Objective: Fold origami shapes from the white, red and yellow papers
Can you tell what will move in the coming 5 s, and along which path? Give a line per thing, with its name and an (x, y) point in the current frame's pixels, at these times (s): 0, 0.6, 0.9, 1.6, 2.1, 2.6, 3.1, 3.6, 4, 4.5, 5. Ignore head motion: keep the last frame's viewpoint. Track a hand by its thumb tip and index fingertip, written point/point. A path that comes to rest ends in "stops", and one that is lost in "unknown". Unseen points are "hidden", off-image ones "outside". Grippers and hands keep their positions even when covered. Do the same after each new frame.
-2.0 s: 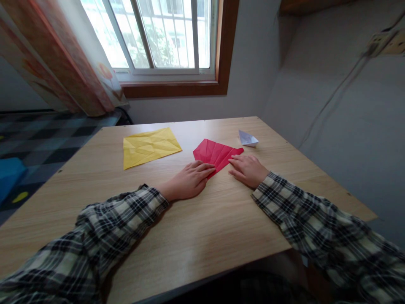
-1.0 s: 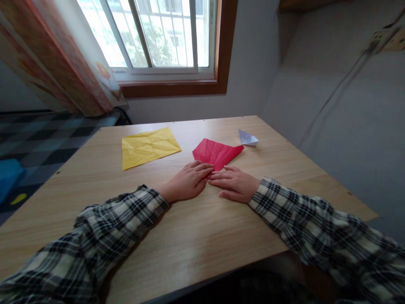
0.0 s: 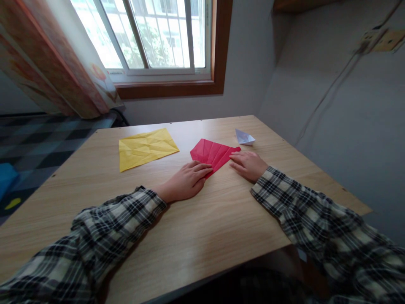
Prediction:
red origami paper: (213, 156) (210, 157) (200, 162) (195, 163) (195, 162) (194, 161) (196, 160) (196, 159) (197, 161) stops
left hand: (205, 179)/(215, 172) (209, 180)/(215, 171) (210, 185)/(217, 168) (211, 185)/(215, 171) (210, 180)/(209, 177) (209, 173)/(208, 174) (211, 179)/(208, 178) (207, 172)/(203, 176) (205, 171)/(201, 173) (200, 166)/(199, 154) (198, 170)/(210, 163)
right hand: (229, 164)/(228, 159) (222, 182)/(213, 174) (222, 180)/(214, 173) (222, 179)/(217, 178) (224, 174)/(221, 174) (225, 174)/(219, 173) (225, 172)/(226, 174) stops

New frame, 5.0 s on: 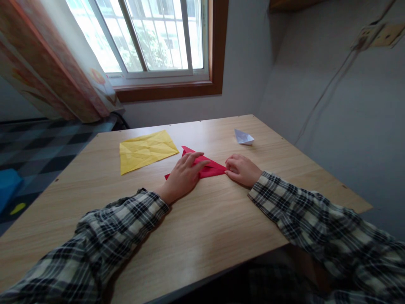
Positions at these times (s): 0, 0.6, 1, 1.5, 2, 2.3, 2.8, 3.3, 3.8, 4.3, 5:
left hand: (198, 171)/(210, 163) (207, 179)/(218, 174) stops
right hand: (226, 171)/(228, 173) (226, 172)/(223, 166) (226, 173)/(218, 173) (228, 171)/(225, 174) (229, 171)/(231, 174) (231, 172)/(233, 175) (233, 171)/(237, 175) (229, 173)/(226, 175) (224, 176)/(218, 168) (220, 180)/(213, 169) (219, 175)/(216, 170)

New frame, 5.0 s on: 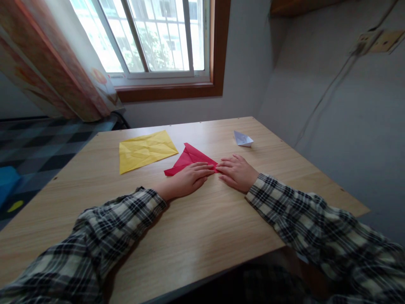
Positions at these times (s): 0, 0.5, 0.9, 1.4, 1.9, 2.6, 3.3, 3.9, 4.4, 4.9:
red origami paper: (194, 160) (196, 160) (202, 159) (209, 157) (211, 157) (199, 160) (200, 159) (199, 161) (199, 162) (197, 165)
left hand: (208, 179)/(215, 174) (207, 177)/(212, 168) (207, 174)/(209, 164) (208, 173)/(208, 162) (205, 174)/(207, 160) (210, 177)/(213, 172) (211, 176)/(212, 171) (209, 176)/(209, 171) (209, 175)/(204, 174) (211, 175)/(204, 177)
right hand: (218, 176)/(215, 171) (220, 174)/(217, 171) (223, 169)/(222, 170) (231, 165)/(231, 167) (232, 166)/(234, 166) (223, 174)/(221, 174) stops

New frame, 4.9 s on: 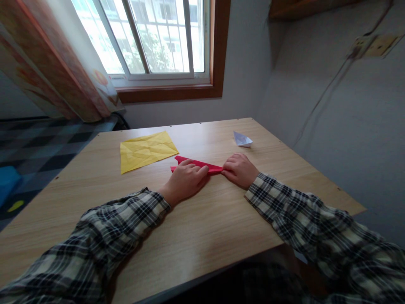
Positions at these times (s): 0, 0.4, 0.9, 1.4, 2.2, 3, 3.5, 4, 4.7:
red origami paper: (197, 165) (196, 167) (198, 158) (200, 158) (200, 157) (200, 157) (203, 156) (204, 156) (211, 157)
left hand: (211, 175)/(204, 177) (214, 181)/(221, 172) (213, 184)/(222, 176) (212, 183)/(221, 175) (212, 182)/(221, 175) (212, 182)/(220, 175) (212, 181)/(216, 171) (211, 179)/(213, 168) (211, 175)/(209, 167)
right hand: (221, 172)/(224, 173) (222, 169)/(224, 172) (223, 166)/(224, 170) (222, 166)/(224, 171) (221, 166)/(226, 171) (222, 165)/(227, 171) (222, 166)/(227, 171) (222, 166)/(227, 171) (216, 177)/(211, 176)

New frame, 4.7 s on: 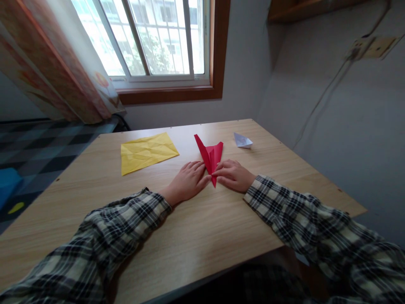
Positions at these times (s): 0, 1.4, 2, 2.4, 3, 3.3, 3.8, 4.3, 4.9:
red origami paper: (211, 159) (218, 164) stops
left hand: (211, 177)/(209, 168) (203, 176)/(214, 169) (207, 172)/(212, 169) (209, 179)/(213, 170) (206, 178)/(213, 169) (209, 181)/(216, 177) (211, 185)/(219, 177) (211, 189)/(221, 179) (215, 190)/(221, 178)
right hand: (217, 179)/(211, 178) (227, 174)/(229, 174) (234, 178)/(229, 179) (232, 180)/(221, 173) (230, 185)/(226, 184) (226, 183)/(216, 180) (226, 186)/(223, 186) (223, 176)/(229, 175) (220, 172)/(224, 172)

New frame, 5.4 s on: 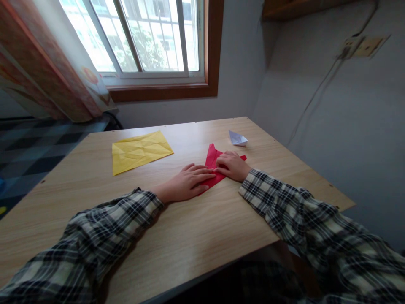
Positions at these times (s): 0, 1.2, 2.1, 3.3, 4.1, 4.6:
right hand: (214, 170)/(219, 170) (220, 162)/(223, 163) (209, 179)/(212, 154) (229, 156)/(233, 139) (229, 159)/(227, 144) (234, 154)/(234, 141)

